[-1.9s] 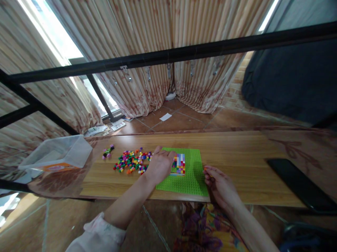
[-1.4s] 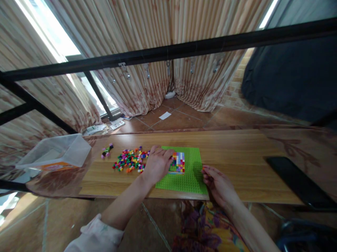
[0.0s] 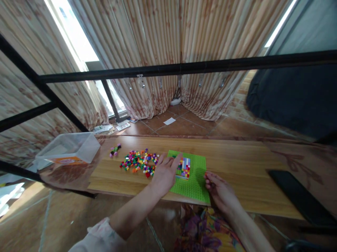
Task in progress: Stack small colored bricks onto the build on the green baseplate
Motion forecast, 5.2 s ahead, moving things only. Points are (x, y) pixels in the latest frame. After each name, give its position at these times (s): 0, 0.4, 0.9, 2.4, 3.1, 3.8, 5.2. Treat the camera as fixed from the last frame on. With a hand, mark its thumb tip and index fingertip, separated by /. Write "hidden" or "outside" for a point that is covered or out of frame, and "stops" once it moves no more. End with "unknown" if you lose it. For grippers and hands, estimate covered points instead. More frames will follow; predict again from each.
green baseplate with brick build: (187, 176) (187, 176) (187, 176) (187, 176) (182, 173) stops
small orange brick: (199, 167) (195, 162) (197, 169) (195, 171) (191, 171) (178, 161) (176, 163)
left hand: (173, 168)/(181, 155) (169, 172)/(174, 166) (174, 175)/(180, 165) (174, 174)/(179, 160) (177, 177)/(175, 156) (176, 180)/(171, 158) (176, 181)/(171, 158)
right hand: (207, 174)/(208, 174) (193, 157)/(194, 160) (197, 165)/(199, 167) (196, 171)/(197, 168) (191, 169)/(193, 167) (177, 162)/(176, 161) (178, 163)/(174, 163)

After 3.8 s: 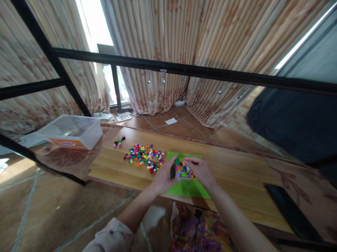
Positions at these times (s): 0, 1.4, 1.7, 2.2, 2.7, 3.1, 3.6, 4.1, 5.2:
small orange brick: (184, 161) (181, 163) (196, 162) (192, 163) (189, 163) hidden hidden hidden (186, 161)
left hand: (179, 180)/(177, 157) (179, 181)/(177, 157) (179, 180)/(177, 157) (180, 180)/(177, 157) (179, 180)/(177, 157) (179, 180)/(180, 159) (180, 179)/(183, 164) (181, 179)/(183, 163) (179, 177)/(178, 160)
right hand: (184, 162)/(182, 161) (183, 163)/(180, 162) (196, 158)/(193, 158) (191, 163)/(190, 160) (189, 162)/(187, 163) (190, 162)/(187, 163) (191, 162)/(187, 163) (192, 162)/(189, 163) (188, 160)/(184, 160)

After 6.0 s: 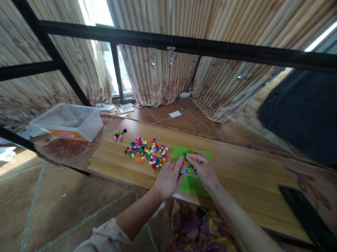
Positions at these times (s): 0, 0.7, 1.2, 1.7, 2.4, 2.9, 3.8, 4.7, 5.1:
small red brick: (154, 167) (154, 167) (154, 167) (154, 167) (154, 167) (154, 167) hidden (177, 186) (178, 190)
left hand: (183, 175)/(183, 157) (184, 175)/(184, 157) (183, 175)/(184, 157) (183, 175)/(184, 157) (183, 175)/(184, 157) (183, 175)/(184, 157) (148, 171)/(150, 165) (186, 193)/(184, 180) (185, 197)/(186, 184)
right hand: (188, 158)/(187, 156) (193, 158)/(190, 156) (190, 161)/(187, 159) (189, 158)/(185, 158) (192, 156)/(189, 152) (190, 156)/(185, 155) (212, 167)/(205, 162) (191, 195)/(182, 186) (187, 200)/(178, 194)

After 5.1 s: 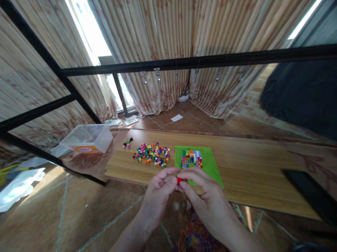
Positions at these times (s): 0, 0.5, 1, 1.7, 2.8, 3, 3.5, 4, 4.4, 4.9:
small red brick: (179, 181) (181, 183) (190, 156) (189, 157) hidden hidden hidden hidden hidden hidden
left hand: (179, 179)/(181, 172) (179, 180)/(179, 171) (176, 169)/(176, 160) (186, 169)/(183, 155) (182, 166)/(188, 155) (183, 166)/(188, 156) (180, 169)/(185, 153) (145, 176)/(148, 168) (145, 165)/(146, 160) (144, 166)/(146, 164)
right hand: (181, 182)/(173, 179) (179, 186)/(174, 183) (193, 155)/(189, 156) (189, 155)/(186, 156) (198, 156)/(195, 156) (198, 156)/(194, 157) (197, 153)/(193, 153) (133, 229)/(135, 232) (142, 239)/(148, 241) (143, 235)/(149, 240)

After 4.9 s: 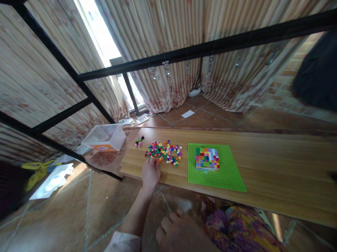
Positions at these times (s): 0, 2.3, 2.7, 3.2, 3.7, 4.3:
small orange brick: (157, 160) (205, 154) (208, 156) hidden hidden hidden
left hand: (156, 163)/(158, 162) (202, 161)/(206, 156) (205, 163)/(208, 157) (205, 164)/(207, 160) (201, 163)/(206, 156) (164, 164)/(167, 162)
right hand: (157, 233)/(164, 239) (159, 228)/(165, 230) (161, 229)/(166, 234) unknown

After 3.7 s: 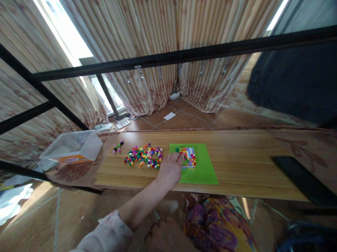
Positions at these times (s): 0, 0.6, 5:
left hand: (179, 163)/(184, 156) (145, 169)/(148, 166) (167, 164)/(171, 156)

